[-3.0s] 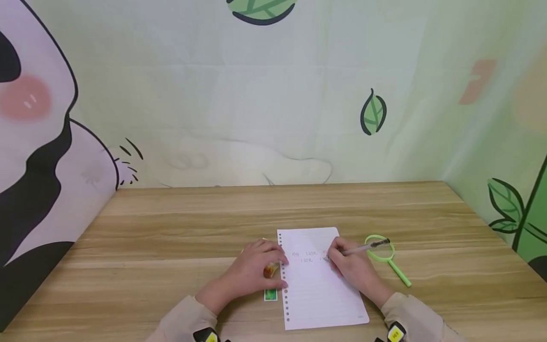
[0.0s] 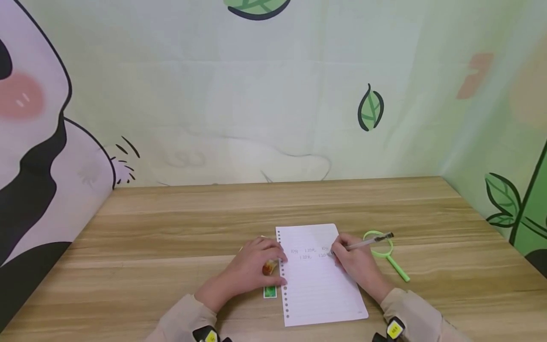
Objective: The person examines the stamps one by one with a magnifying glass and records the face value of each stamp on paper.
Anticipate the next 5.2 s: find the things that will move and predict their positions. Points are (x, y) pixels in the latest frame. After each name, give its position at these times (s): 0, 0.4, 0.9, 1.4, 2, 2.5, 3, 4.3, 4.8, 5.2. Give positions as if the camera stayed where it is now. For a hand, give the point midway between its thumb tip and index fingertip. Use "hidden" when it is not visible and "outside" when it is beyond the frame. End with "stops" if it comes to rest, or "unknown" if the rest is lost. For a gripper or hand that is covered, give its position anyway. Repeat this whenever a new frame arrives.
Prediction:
clear pen with black grip: (361, 244) (360, 244) (360, 243) (361, 241) (363, 244) (363, 240) (365, 237) (343, 249) (348, 246) (358, 245)
right hand: (327, 244) (326, 244) (328, 245) (330, 242) (327, 234) (325, 230) (325, 226) (342, 218) (344, 214) (348, 210)

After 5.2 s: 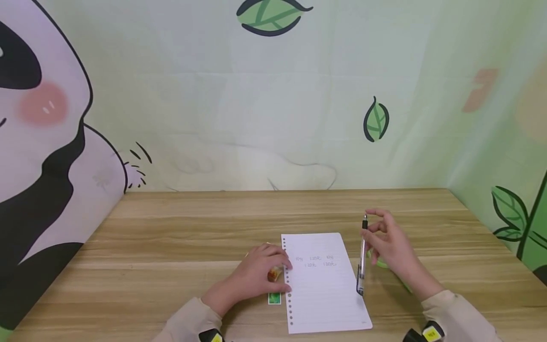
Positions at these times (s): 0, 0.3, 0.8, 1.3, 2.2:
clear pen with black grip: (363, 254) (365, 267) (366, 276) (367, 281) (363, 285)
right hand: (353, 218) (349, 232) (347, 242) (345, 247) (344, 250)

